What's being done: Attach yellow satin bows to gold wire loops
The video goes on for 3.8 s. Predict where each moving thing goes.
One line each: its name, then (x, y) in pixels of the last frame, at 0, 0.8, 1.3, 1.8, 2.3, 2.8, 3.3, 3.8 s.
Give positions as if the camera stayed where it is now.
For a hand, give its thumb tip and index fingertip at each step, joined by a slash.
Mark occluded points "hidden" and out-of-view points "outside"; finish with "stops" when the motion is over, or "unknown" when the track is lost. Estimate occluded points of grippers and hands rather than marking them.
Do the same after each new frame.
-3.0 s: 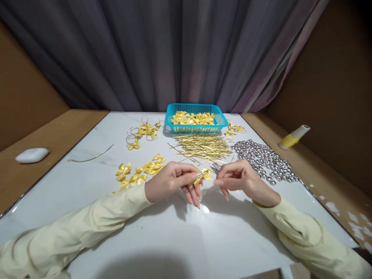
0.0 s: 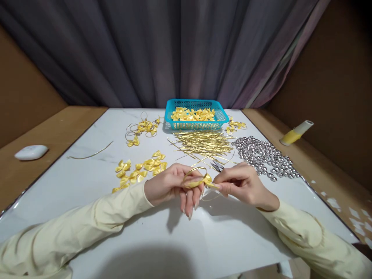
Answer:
yellow satin bow with gold wire loop: (206, 181) (207, 181) (207, 184) (208, 186) (206, 183) (207, 183) (210, 187) (210, 183)
left hand: (200, 183)/(202, 193) (204, 180)/(203, 196) (203, 182)/(202, 196) (203, 184)/(202, 200) (202, 181)/(200, 192) (199, 182)/(203, 195) (206, 186)/(208, 203) (206, 184)/(212, 198)
right hand: (216, 186)/(216, 193) (217, 189)/(219, 196) (218, 191)/(221, 198) (219, 192)/(222, 200) (218, 192)/(217, 198) (216, 193)/(215, 199) (215, 196)/(212, 200) (214, 191)/(212, 196)

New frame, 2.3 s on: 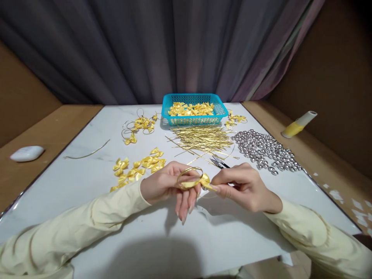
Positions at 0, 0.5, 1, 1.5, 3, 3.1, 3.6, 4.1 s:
left hand: (198, 178)/(197, 190) (196, 180)/(199, 193) (202, 184)/(204, 202) (202, 182)/(209, 197) (201, 177)/(205, 193) (201, 176)/(205, 192) (200, 179)/(205, 194) (203, 182)/(206, 198)

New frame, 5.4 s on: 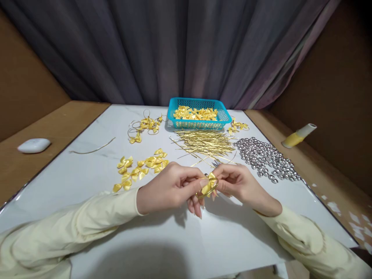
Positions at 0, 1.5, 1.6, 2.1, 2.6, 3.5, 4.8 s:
yellow satin bow with gold wire loop: (210, 184) (209, 170) (208, 167) (209, 169) (211, 171) (212, 176) (211, 177)
left hand: (213, 186)/(212, 198) (202, 170)/(206, 177) (201, 167)/(206, 175) (205, 169)/(207, 177) (209, 169)/(207, 179) (211, 173)/(205, 185) (207, 173)/(207, 186)
right hand: (212, 184)/(212, 186) (222, 177)/(218, 171) (222, 176)/(218, 172) (224, 171)/(219, 171) (223, 171)/(221, 178) (222, 177)/(219, 186) (224, 183)/(227, 196)

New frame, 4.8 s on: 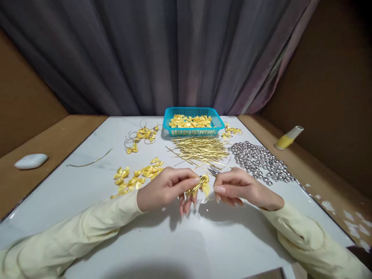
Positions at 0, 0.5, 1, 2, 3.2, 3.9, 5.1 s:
yellow satin bow with gold wire loop: (203, 184) (203, 185) (200, 201) (202, 198) (205, 195) (202, 184) (201, 189)
left hand: (199, 181)/(200, 193) (197, 186)/(199, 195) (196, 201)/(196, 205) (195, 201)/(197, 206) (207, 192)/(208, 202) (203, 183)/(202, 190) (203, 186)/(203, 190)
right hand: (216, 189)/(220, 202) (230, 183)/(230, 195) (213, 197)/(205, 205) (207, 190)/(205, 201) (209, 186)/(207, 197) (210, 177)/(208, 185) (203, 181)/(205, 185)

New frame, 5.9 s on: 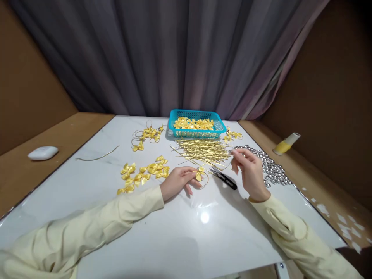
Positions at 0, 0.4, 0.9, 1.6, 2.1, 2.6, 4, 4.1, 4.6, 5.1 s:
yellow satin bow with gold wire loop: (200, 174) (201, 172) (198, 174) (190, 163) (194, 168) stops
thin gold wire strand: hidden hidden hidden hidden hidden hidden (201, 199) (208, 200) (208, 171) (205, 177)
left hand: (200, 173)/(200, 175) (195, 177)/(200, 173) (195, 178)/(200, 176) (188, 163)/(189, 164) (185, 144)/(195, 131) (204, 128)/(205, 131) (197, 169)/(200, 172) (198, 173)/(201, 174) (199, 174)/(201, 175) (199, 179)/(199, 180)
right hand: (235, 152)/(233, 156) (206, 176)/(210, 179) (204, 178)/(201, 180) (230, 159)/(227, 158) (211, 149)/(209, 150) (212, 116)/(203, 117) (215, 176)/(200, 169) (211, 184)/(197, 177) (210, 177)/(208, 180) (209, 176)/(207, 181)

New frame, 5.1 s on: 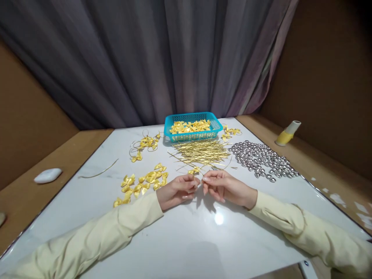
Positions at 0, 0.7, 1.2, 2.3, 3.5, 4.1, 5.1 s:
thin gold wire strand: (202, 182) (205, 208) (207, 210) (204, 210) (201, 201) (201, 199) (204, 188)
left hand: (196, 185)/(196, 185) (200, 209)/(199, 210) (204, 212)/(205, 213) (205, 204)/(206, 214) (201, 191)/(205, 193) (200, 191)/(205, 192) (190, 167)/(193, 163)
right hand: (206, 180)/(205, 185) (213, 207)/(212, 215) (215, 210)/(214, 217) (213, 210)/(212, 218) (213, 194)/(206, 190) (213, 192)/(205, 188) (217, 181)/(208, 183)

